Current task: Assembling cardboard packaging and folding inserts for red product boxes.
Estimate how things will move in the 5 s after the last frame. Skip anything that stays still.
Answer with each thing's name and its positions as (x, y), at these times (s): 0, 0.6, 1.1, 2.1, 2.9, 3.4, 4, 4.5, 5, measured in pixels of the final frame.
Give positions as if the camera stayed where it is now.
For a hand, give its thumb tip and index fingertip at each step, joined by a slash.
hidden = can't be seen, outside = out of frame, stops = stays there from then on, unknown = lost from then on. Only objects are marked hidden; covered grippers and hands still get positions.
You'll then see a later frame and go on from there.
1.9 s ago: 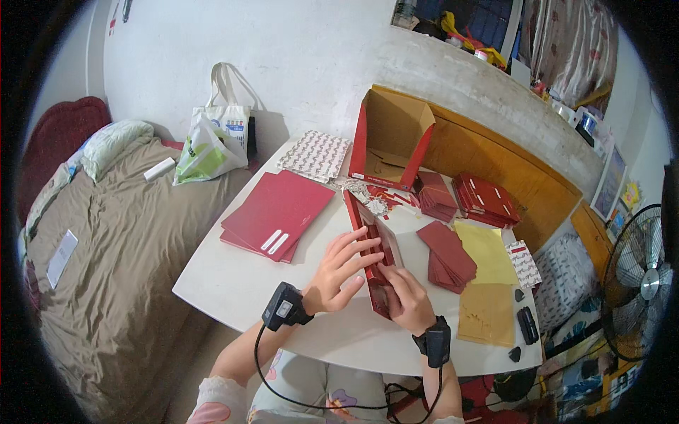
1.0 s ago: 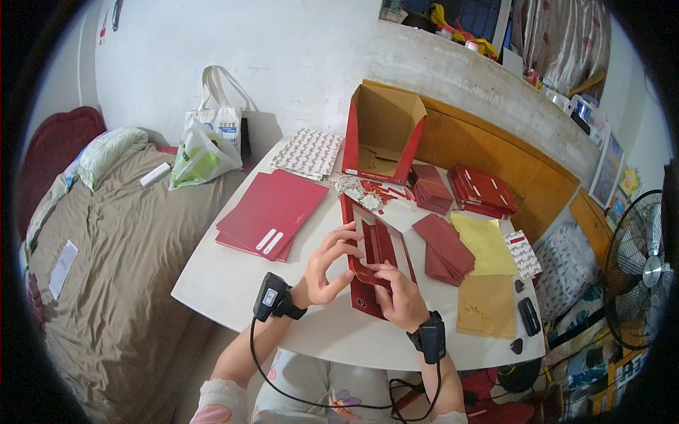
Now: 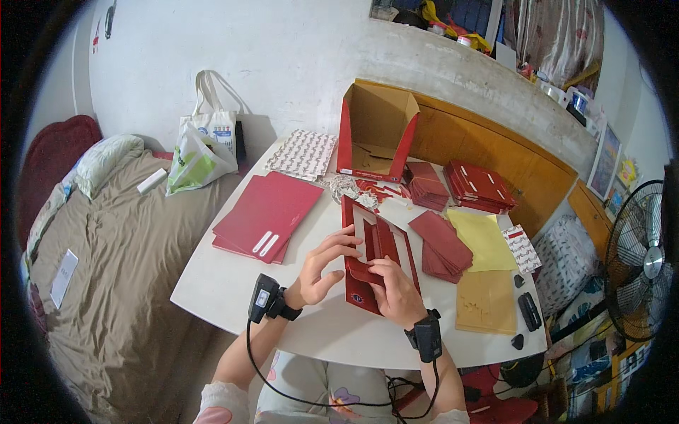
red cardboard window box: (378, 254) (374, 253) (372, 252) (375, 251) (356, 238) (356, 247) (371, 247) (375, 251) (376, 246)
left hand: (338, 276)/(357, 256) (347, 264)/(358, 249) (363, 281)/(373, 268) (360, 279)/(373, 266) (306, 236)/(306, 219) (306, 230)/(309, 217) (313, 244)/(330, 233) (331, 254)/(337, 247) (325, 253)/(339, 245)
right hand: (371, 284)/(374, 269) (378, 282)/(380, 266) (375, 290)/(381, 269) (375, 283)/(380, 270) (429, 258)/(426, 246) (413, 272)/(407, 256) (426, 270)/(420, 257) (425, 275)/(422, 263) (426, 271)/(421, 262)

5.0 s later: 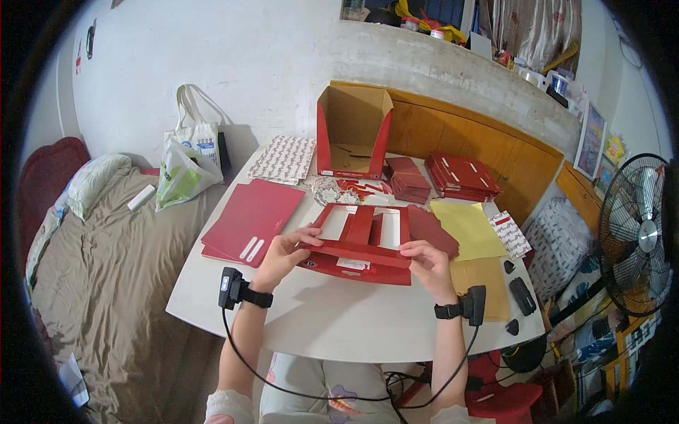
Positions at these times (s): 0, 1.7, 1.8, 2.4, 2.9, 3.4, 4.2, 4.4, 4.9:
red cardboard window box: (358, 243) (356, 224) (354, 221) (352, 207) (344, 234) (365, 276) (366, 228) (363, 229) (370, 225)
left hand: (309, 253)/(321, 245) (307, 255)/(301, 216) (303, 260)/(303, 216) (315, 239)/(311, 232) (289, 224)/(299, 229) (330, 248)/(334, 250) (331, 255)/(326, 239) (329, 254)/(324, 236) (349, 235)/(343, 231)
right hand: (409, 264)/(404, 255) (342, 244)/(358, 220) (347, 237)/(364, 215) (377, 223)/(380, 204) (371, 239)/(369, 223) (362, 240)/(364, 227) (357, 226)/(355, 226) stops

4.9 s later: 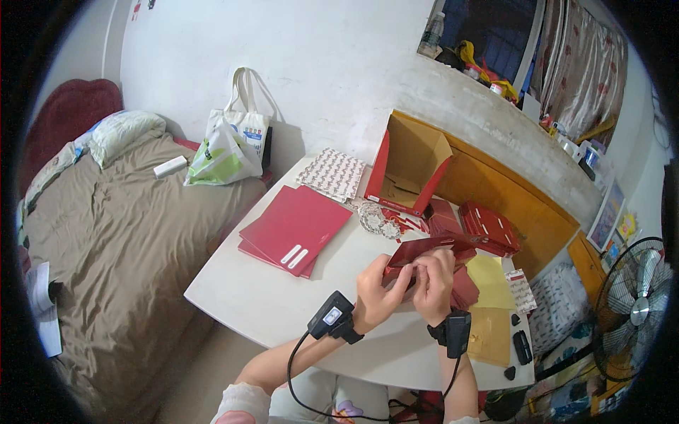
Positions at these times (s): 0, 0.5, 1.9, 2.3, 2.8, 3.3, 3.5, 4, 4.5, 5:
red cardboard window box: (426, 263) (413, 264) (407, 266) stops
left hand: (407, 268)/(400, 263) (384, 244)/(380, 241) (373, 242)/(368, 247) (372, 249)/(378, 246) (364, 260)/(377, 247) (363, 256)/(377, 245) (363, 257)/(377, 246) (364, 257)/(377, 246) (364, 257)/(378, 247) (369, 261)/(381, 247)
right hand: (415, 266)/(417, 262) (459, 268)/(466, 258) (445, 264)/(445, 268) (446, 264)/(449, 268) (441, 279)/(447, 266) (443, 276)/(447, 265) (444, 276)/(446, 266) (443, 278)/(444, 268) (446, 277)/(446, 266) (450, 272)/(457, 260)

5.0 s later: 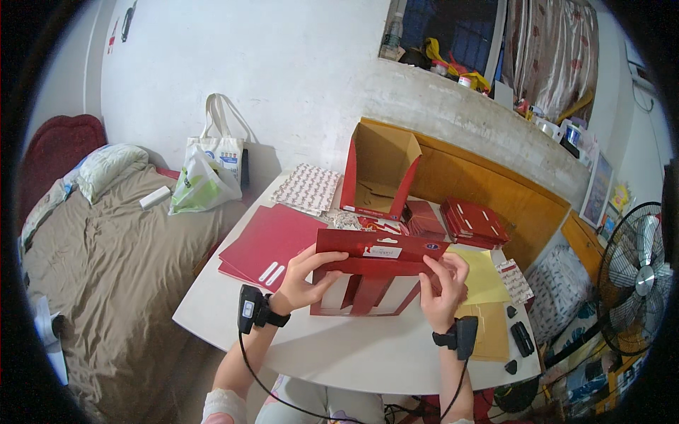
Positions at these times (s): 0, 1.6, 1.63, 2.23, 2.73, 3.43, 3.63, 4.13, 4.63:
left hand: (337, 271)/(345, 255) (354, 272)/(357, 289) (354, 273)/(358, 290) (354, 273)/(361, 291) (372, 278)/(376, 285) (375, 283)/(384, 290) (375, 282)/(382, 291) (379, 287)/(375, 309) (374, 289)/(367, 315)
right hand: (425, 273)/(430, 259) (368, 274)/(365, 261) (369, 274)/(366, 263) (366, 280)/(365, 268) (385, 280)/(384, 269) (387, 283)/(387, 275) (386, 282)/(387, 272) (403, 285)/(407, 270) (394, 289)/(393, 273)

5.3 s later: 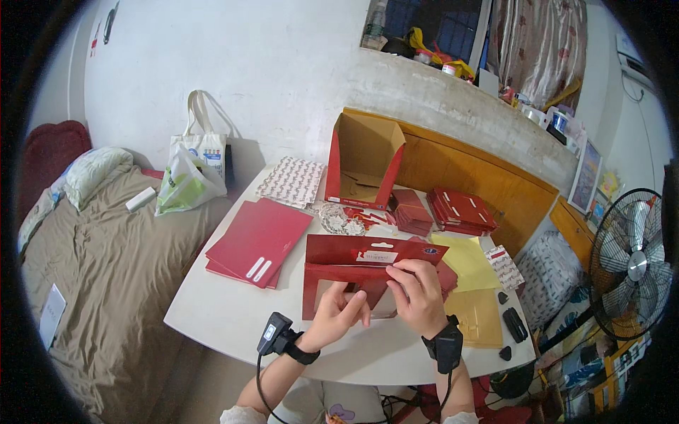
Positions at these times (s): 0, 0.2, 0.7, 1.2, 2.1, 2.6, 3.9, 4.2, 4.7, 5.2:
left hand: (363, 294)/(366, 279) (357, 303)/(356, 280) (361, 305)/(356, 283) (371, 278)/(370, 281) (371, 278)/(369, 267) (369, 279)/(368, 269) (376, 270)/(380, 262) (370, 273)/(380, 263) (365, 282)/(376, 269) (316, 260)/(316, 249)
right hand: (391, 281)/(392, 269) (394, 282)/(393, 268) (394, 281)/(394, 269) (394, 282)/(394, 269) (392, 279)/(391, 272) (389, 280)/(390, 271) (411, 273)/(414, 269) (413, 279)/(419, 272) (411, 284)/(410, 275) (409, 281)/(411, 272)

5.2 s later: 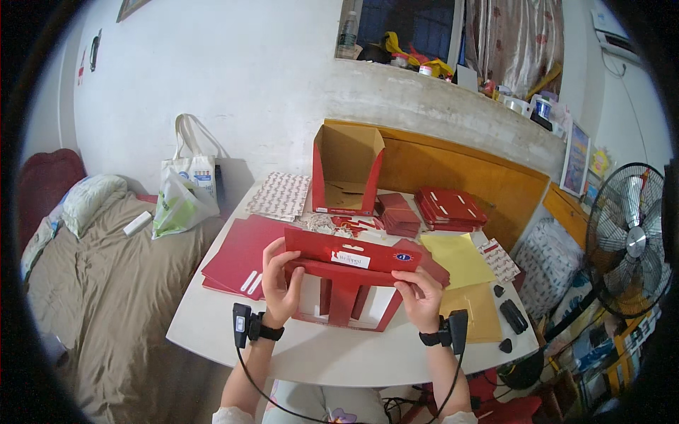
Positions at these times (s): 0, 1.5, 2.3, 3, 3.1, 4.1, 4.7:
left hand: (302, 268)/(300, 258) (300, 275)/(305, 269) (299, 277)/(299, 269) (305, 284)/(306, 278) (306, 284)/(306, 278) (310, 283)/(306, 276) (312, 282)/(308, 279)
right hand: (394, 282)/(395, 272) (394, 286)/(397, 277) (402, 285)/(404, 281) (385, 287)/(387, 280) (385, 287)/(386, 280) (369, 278)/(369, 275) (361, 277)/(361, 276)

